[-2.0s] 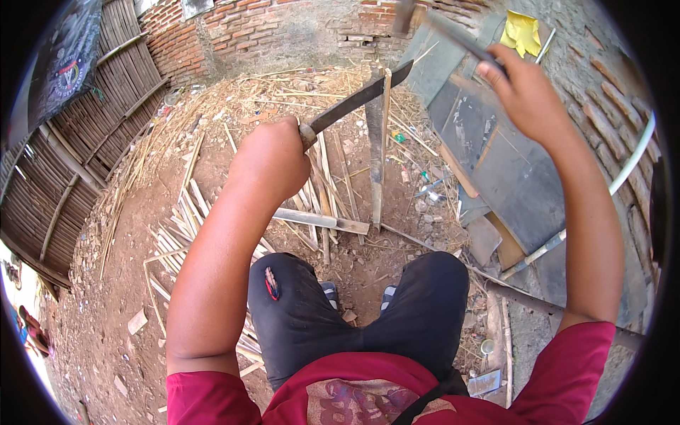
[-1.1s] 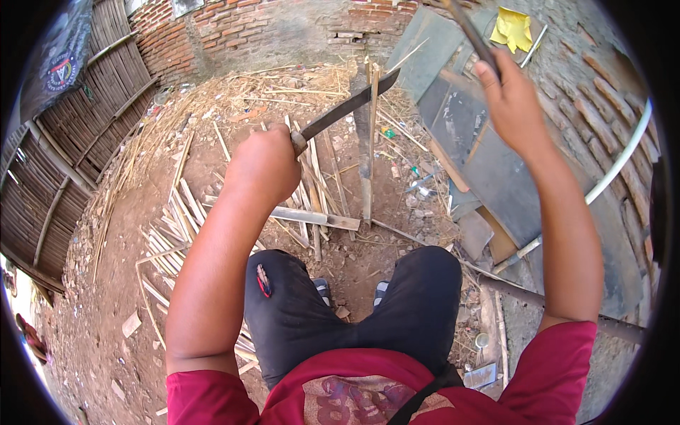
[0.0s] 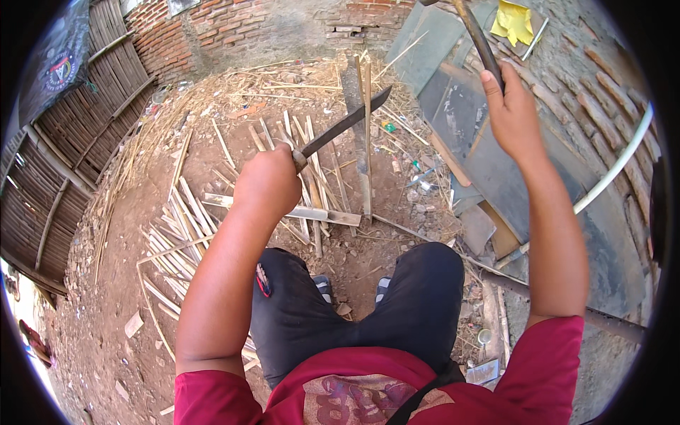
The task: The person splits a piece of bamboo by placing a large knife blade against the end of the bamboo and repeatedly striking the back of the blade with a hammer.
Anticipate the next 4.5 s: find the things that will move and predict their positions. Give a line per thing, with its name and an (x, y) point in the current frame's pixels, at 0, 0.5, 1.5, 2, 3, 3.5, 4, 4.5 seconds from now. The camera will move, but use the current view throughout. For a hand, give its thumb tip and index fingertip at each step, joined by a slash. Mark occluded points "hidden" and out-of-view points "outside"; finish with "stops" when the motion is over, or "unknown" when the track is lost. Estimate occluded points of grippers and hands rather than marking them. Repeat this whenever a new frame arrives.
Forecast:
large dark-bladed knife: (335, 130) (340, 137) (345, 149) (347, 145) (349, 150) (348, 156) (343, 153) (343, 152)
hammer: (477, 37) (421, 110) (407, 127) (433, 108) (414, 122) (420, 131) (426, 138) (442, 117)
left hand: (287, 175)/(283, 167) (290, 181)/(285, 174) (300, 184)/(296, 176) (304, 181)/(299, 175) (308, 186)/(303, 180) stops
right hand: (470, 86)/(480, 88) (445, 135)/(453, 128) (434, 138)/(440, 137) (455, 131)/(460, 127) (440, 131)/(445, 130) (439, 150)/(444, 149) (447, 155)/(452, 156) (454, 143)/(457, 143)

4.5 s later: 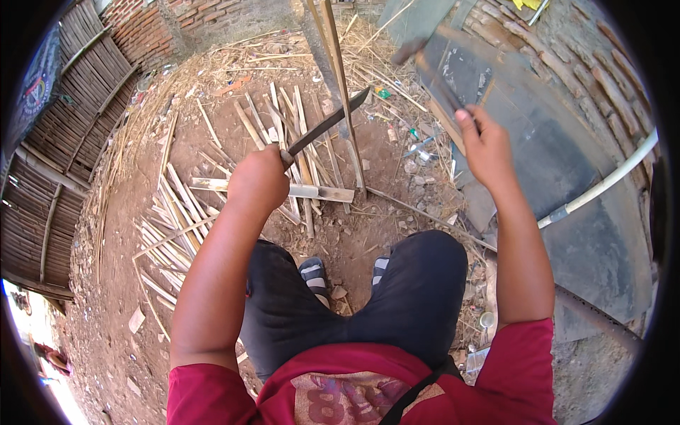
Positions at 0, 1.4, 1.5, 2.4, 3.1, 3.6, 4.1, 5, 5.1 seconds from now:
large dark-bladed knife: (321, 127) (333, 129) (338, 128) (327, 126) (333, 125) (346, 115) (332, 114) (340, 119) (342, 120)
hammer: (439, 82) (451, 72) (433, 85) (409, 151) (441, 98) (425, 105) (411, 111) (440, 83) (422, 108)
long partly split bamboo piece: (341, 98) (355, 97) (362, 96) (346, 96) (358, 97) (371, 87) (355, 98) (365, 105) (368, 104)
left hand: (278, 171)/(274, 166) (289, 166)/(285, 162) (293, 165)/(290, 161) (289, 165)/(286, 161) (288, 158)/(286, 154) (299, 139)/(295, 138) (288, 138)/(290, 136) (293, 144)/(293, 141) (294, 142)/(293, 141)
right hand: (454, 113)/(458, 113) (454, 114)/(458, 114) (443, 121)/(448, 119) (430, 160)/(441, 161) (445, 135)/(443, 134) (431, 139)/(424, 133) (425, 135)/(417, 135) (441, 127)/(427, 123) (430, 134)/(419, 133)

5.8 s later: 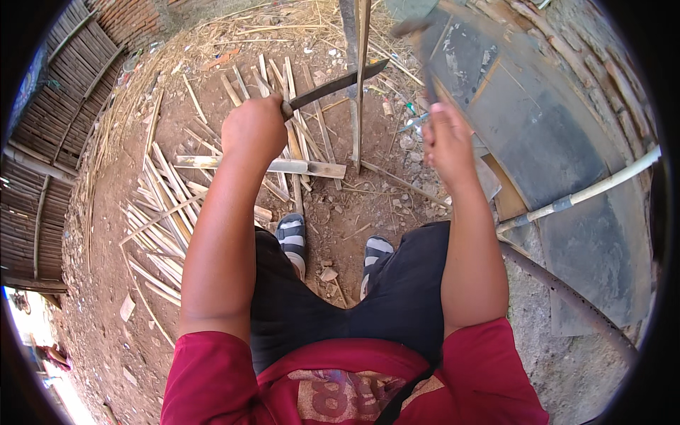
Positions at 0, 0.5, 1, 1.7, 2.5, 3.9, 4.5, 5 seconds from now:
hammer: (427, 67) (408, 85) (469, 43) (448, 58) (457, 52) (426, 61) (417, 73) (447, 54)
right hand: (433, 105)/(421, 104) (423, 112)/(418, 108) (463, 94)/(459, 65) (450, 94)/(443, 68) (460, 100)/(451, 70) (440, 105)/(432, 78) (433, 109)/(427, 80) (453, 101)/(445, 69)

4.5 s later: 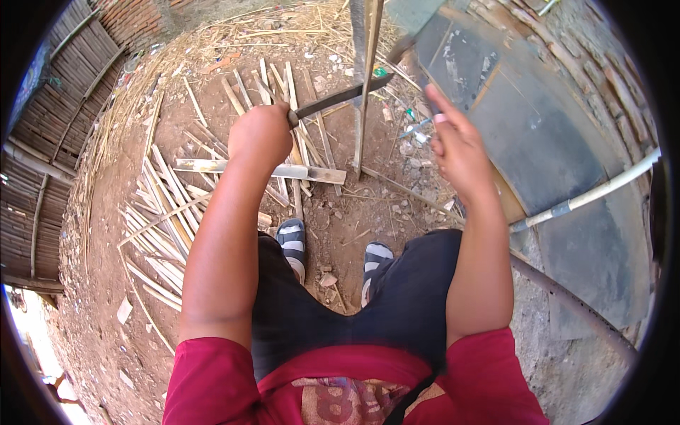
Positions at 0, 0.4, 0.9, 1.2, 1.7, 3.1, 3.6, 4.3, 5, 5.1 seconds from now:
hammer: (422, 80) (452, 61) (432, 69) (449, 59) (403, 112) (435, 59) (398, 93) (400, 90) (422, 64) (399, 93)
long partly split bamboo piece: (363, 81) (361, 88) (361, 89) (359, 89) (352, 83) (358, 93) stops
left hand: (279, 126)/(280, 121) (278, 124)/(281, 121) (278, 129)/(281, 123) (281, 128)/(284, 125) (281, 129)/(278, 125) (284, 131)/(283, 128) (285, 132)/(287, 127) (287, 130)/(287, 129) (284, 139)/(286, 132) (283, 136)/(285, 130)
right hand: (437, 115)/(432, 87) (457, 108)/(449, 76) (439, 122)/(426, 98) (447, 114)/(436, 82) (426, 129)/(419, 110) (440, 106)/(432, 79) (421, 122)/(413, 102) (412, 124)/(406, 105) (421, 108)/(410, 103) (410, 120)/(409, 130)

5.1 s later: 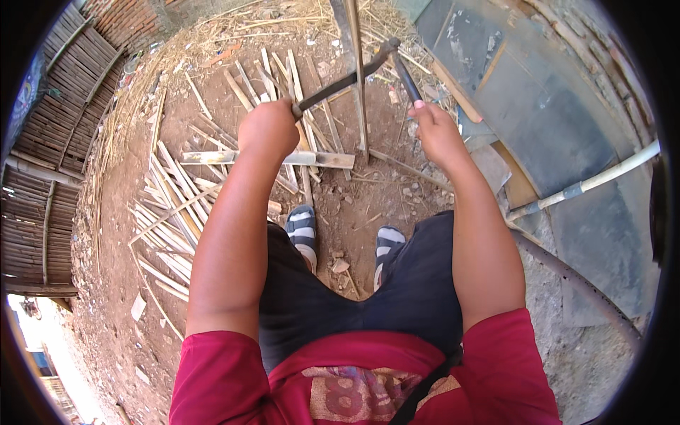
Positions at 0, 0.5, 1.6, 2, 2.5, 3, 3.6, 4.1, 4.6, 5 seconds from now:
hammer: (403, 72) (426, 60) (390, 76) (400, 70) (450, 48) (426, 50) (423, 46) (433, 48) (403, 71) (403, 71)
left hand: (286, 122)/(288, 116) (280, 120)/(283, 115) (288, 122)/(290, 118) (280, 121)/(284, 115) (284, 122)/(285, 115) (286, 119)/(289, 115) (299, 124)/(293, 117) (302, 123)/(291, 118) stops
right hand: (416, 99)/(416, 109) (436, 88)/(429, 106) (412, 103)/(411, 119) (423, 98)/(422, 120) (450, 84)/(437, 105) (436, 85)/(430, 105) (436, 86)/(427, 110) (431, 93)/(425, 114) (426, 93)/(428, 114) (423, 96)/(426, 117)

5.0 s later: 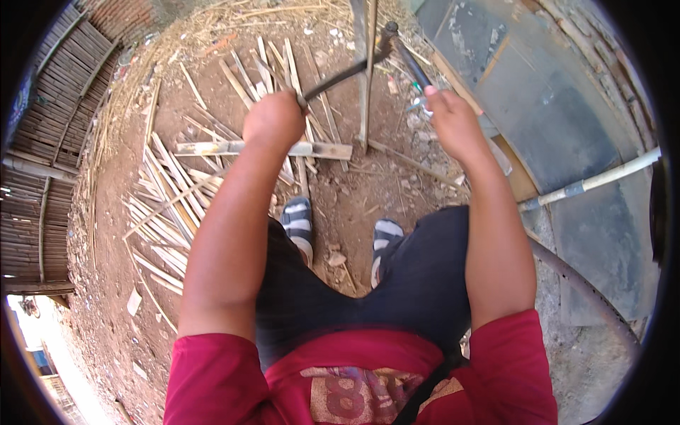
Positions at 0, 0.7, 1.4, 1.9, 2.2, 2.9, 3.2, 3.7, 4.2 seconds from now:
large dark-bladed knife: (338, 79) (352, 76) (344, 81) (348, 83) (346, 86) (338, 89) (341, 92) stops
hammer: (408, 61) (431, 58) (452, 26) (435, 47) (449, 39) (424, 65) (405, 84) (403, 84) (405, 72)
long partly split bamboo piece: (367, 66) (375, 59) (370, 60) (372, 62) (371, 63) (359, 55) (362, 58) (365, 55) (361, 51)
left hand: (304, 111)/(290, 105) (308, 112)/(298, 109) (304, 116)/(298, 113) (302, 116)/(299, 112) (306, 117)/(298, 114) stops
right hand: (428, 87)/(431, 108) (449, 81)/(443, 104) (465, 56)/(454, 79) (442, 84)/(434, 108) (460, 70)/(444, 94) (439, 90)/(434, 115) (428, 93)/(427, 116) (426, 94)/(425, 119) (422, 92)/(426, 113)

